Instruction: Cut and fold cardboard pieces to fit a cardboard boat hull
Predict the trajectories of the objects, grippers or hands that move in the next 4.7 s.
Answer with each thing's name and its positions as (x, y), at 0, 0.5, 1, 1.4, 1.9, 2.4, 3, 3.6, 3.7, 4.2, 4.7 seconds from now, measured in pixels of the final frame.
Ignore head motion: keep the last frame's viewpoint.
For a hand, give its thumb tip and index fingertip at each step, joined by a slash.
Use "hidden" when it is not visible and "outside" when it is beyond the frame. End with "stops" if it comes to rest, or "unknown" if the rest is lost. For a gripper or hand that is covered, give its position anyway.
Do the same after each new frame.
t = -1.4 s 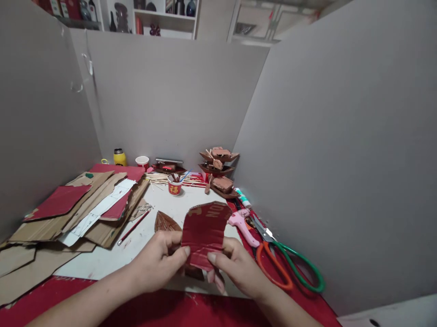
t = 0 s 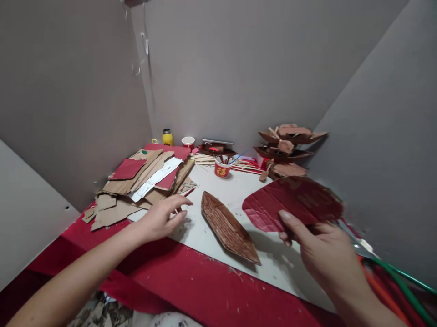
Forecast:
red and tan cardboard piece: (290, 202) (279, 207) (282, 213) (273, 217) (267, 216) (265, 217) (270, 216) (267, 210) (264, 211) (249, 219) (248, 235)
brown cardboard boat hull: (228, 228) (228, 228) (228, 228) (228, 228) (228, 228) (228, 228) (228, 228) (229, 230) (229, 229) (236, 248) (237, 253)
left hand: (186, 213)/(194, 208) (145, 272)/(144, 288) (187, 271)/(200, 259) (128, 244)/(134, 240) (130, 237)/(132, 225) (163, 277)/(171, 245) (101, 264)/(85, 286) (216, 196)/(222, 190) (217, 198)/(224, 195) (210, 217)/(212, 225) (215, 224)/(222, 226)
right hand: (278, 212)/(282, 231) (268, 218)/(275, 243) (271, 220)/(278, 248) (266, 226)/(274, 254) (259, 226)/(268, 252) (257, 228)/(263, 251) (262, 224)/(268, 250) (268, 215)/(268, 227) (267, 214)/(265, 226) (256, 222)/(248, 220) (255, 232)/(244, 226)

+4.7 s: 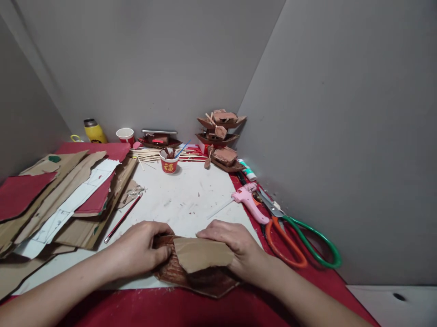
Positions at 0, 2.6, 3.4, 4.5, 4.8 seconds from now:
red and tan cardboard piece: (202, 254) (211, 257) (207, 262) (200, 258) (201, 260)
brown cardboard boat hull: (195, 274) (201, 282) (200, 286) (198, 280) (198, 282)
left hand: (165, 252)/(175, 247) (172, 258)/(175, 264) (190, 253)/(190, 238) (175, 266)/(196, 254) (174, 276)/(196, 262)
right hand: (209, 246)/(196, 243) (205, 264)/(201, 268) (213, 256)/(210, 263) (214, 248)/(207, 260) (213, 249)/(207, 261)

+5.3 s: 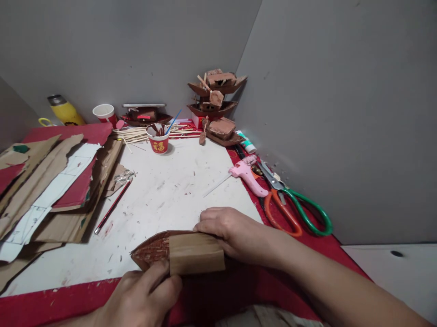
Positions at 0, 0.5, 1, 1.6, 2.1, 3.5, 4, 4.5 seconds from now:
red and tan cardboard piece: (196, 253) (197, 255) (192, 254) (192, 258) (188, 255) (180, 212) (185, 228) (185, 230)
brown cardboard boat hull: (181, 259) (182, 261) (191, 276) (196, 295) (191, 288) (190, 237) (190, 253) (189, 257)
right hand: (210, 236)/(202, 246) (212, 239)/(205, 250) (212, 240)/(203, 248) (208, 242)/(199, 247) (207, 242)/(199, 248) (204, 222)/(197, 218) (201, 262)/(180, 201) (180, 254)/(167, 215)

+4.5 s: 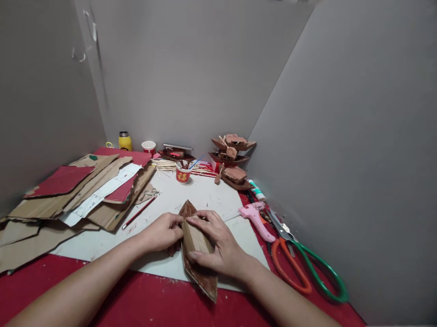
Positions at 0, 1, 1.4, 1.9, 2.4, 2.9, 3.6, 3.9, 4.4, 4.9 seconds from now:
red and tan cardboard piece: (197, 239) (193, 235) (195, 235) (196, 232) (196, 231) (194, 231) (198, 217) (206, 217) (194, 246) (180, 212)
brown cardboard boat hull: (198, 256) (220, 257) stops
left hand: (180, 237)/(190, 236) (189, 258)/(188, 204) (187, 252)/(185, 211) (184, 247)/(182, 207) (181, 247)/(181, 206) (182, 246)/(182, 206) (187, 239)/(180, 201) (179, 224)/(176, 190) (179, 211)/(181, 196) (171, 207)/(156, 179)
right hand: (191, 256)/(186, 220) (180, 255)/(186, 213) (183, 261)/(188, 209) (207, 264)/(199, 210) (208, 263)/(202, 213) (208, 263)/(200, 216) (212, 252)/(205, 209) (221, 253)/(204, 214) (220, 288)/(200, 217) (224, 237)/(230, 199)

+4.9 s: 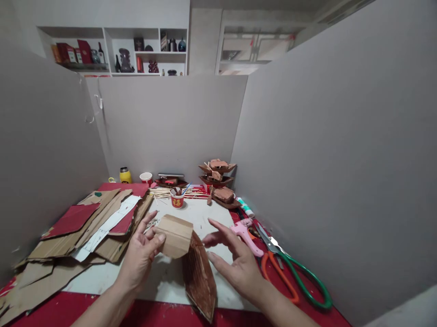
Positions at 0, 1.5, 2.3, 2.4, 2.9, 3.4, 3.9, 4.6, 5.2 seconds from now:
red and tan cardboard piece: (173, 236) (186, 255) (197, 283) (197, 285) (195, 286) (194, 296) (191, 307) (192, 288) (190, 253)
left hand: (165, 233)/(154, 210) (189, 264)/(180, 230) (196, 271)/(198, 274) (196, 271)/(196, 281) (192, 265)/(189, 279) (193, 274)/(188, 296) (195, 276)/(183, 300) (196, 269)/(191, 291) (180, 246)/(185, 251)
right hand: (208, 254)/(209, 222) (191, 278)/(189, 240) (194, 282)/(207, 294) (194, 283)/(212, 296) (199, 273)/(219, 288) (197, 275)/(218, 293) (197, 285)/(219, 301) (197, 278)/(206, 300) (207, 267)/(196, 249)

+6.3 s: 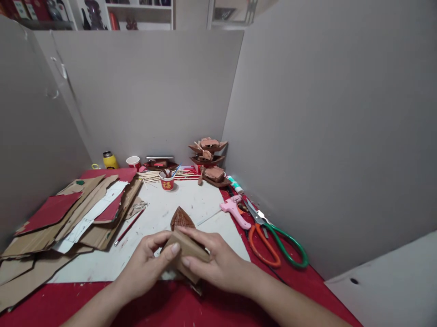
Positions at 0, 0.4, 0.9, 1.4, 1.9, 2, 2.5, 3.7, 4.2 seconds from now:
red and tan cardboard piece: (187, 253) (189, 234) (186, 233) (189, 239) (188, 235) (187, 235) (187, 240) stops
left hand: (179, 246)/(186, 241) (190, 260)/(169, 210) (185, 259)/(169, 210) (189, 262)/(181, 219) (187, 256)/(180, 217) (186, 255)/(179, 216) (184, 264)/(180, 223) (178, 260)/(182, 225) (181, 262)/(183, 224)
right hand: (188, 259)/(176, 227) (195, 223)/(190, 206) (194, 258)/(186, 210) (201, 268)/(183, 221) (200, 258)/(184, 218) (199, 259)/(184, 218) (199, 263)/(183, 223) (201, 262)/(185, 223) (203, 259)/(185, 224)

